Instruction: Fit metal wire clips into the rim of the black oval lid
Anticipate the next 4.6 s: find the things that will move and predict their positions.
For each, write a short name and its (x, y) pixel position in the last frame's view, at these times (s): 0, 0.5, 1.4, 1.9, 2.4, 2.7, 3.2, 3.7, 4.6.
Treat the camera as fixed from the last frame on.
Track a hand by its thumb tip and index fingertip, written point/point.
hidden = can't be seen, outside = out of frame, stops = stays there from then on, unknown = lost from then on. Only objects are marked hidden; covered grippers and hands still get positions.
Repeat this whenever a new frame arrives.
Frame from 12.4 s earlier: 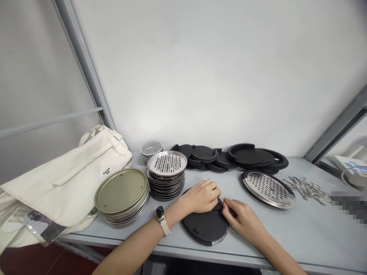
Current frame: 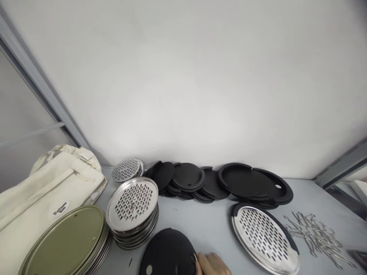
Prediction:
metal wire clip: hidden hidden (206, 249) (214, 247) (211, 256) (206, 262) stops

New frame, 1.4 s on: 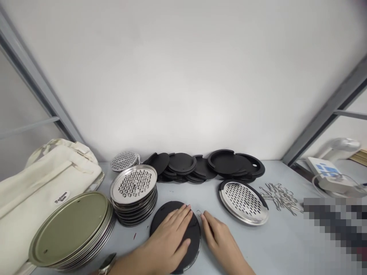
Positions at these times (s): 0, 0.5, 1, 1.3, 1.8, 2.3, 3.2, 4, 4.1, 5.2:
metal wire clip: (200, 213) (205, 210) (203, 217) (200, 222) stops
left hand: (188, 243)/(195, 214) (197, 224)/(201, 208) (195, 230)/(195, 230) (195, 230)/(195, 230) (197, 231)/(199, 228) (197, 230)/(203, 222) (197, 231)/(200, 227) stops
right hand: (202, 218)/(203, 228) (209, 214)/(208, 222) (207, 221)/(207, 230) (204, 223)/(204, 231) (204, 223)/(205, 234) (203, 223)/(206, 236) (202, 226)/(207, 240) (202, 228)/(205, 240) stops

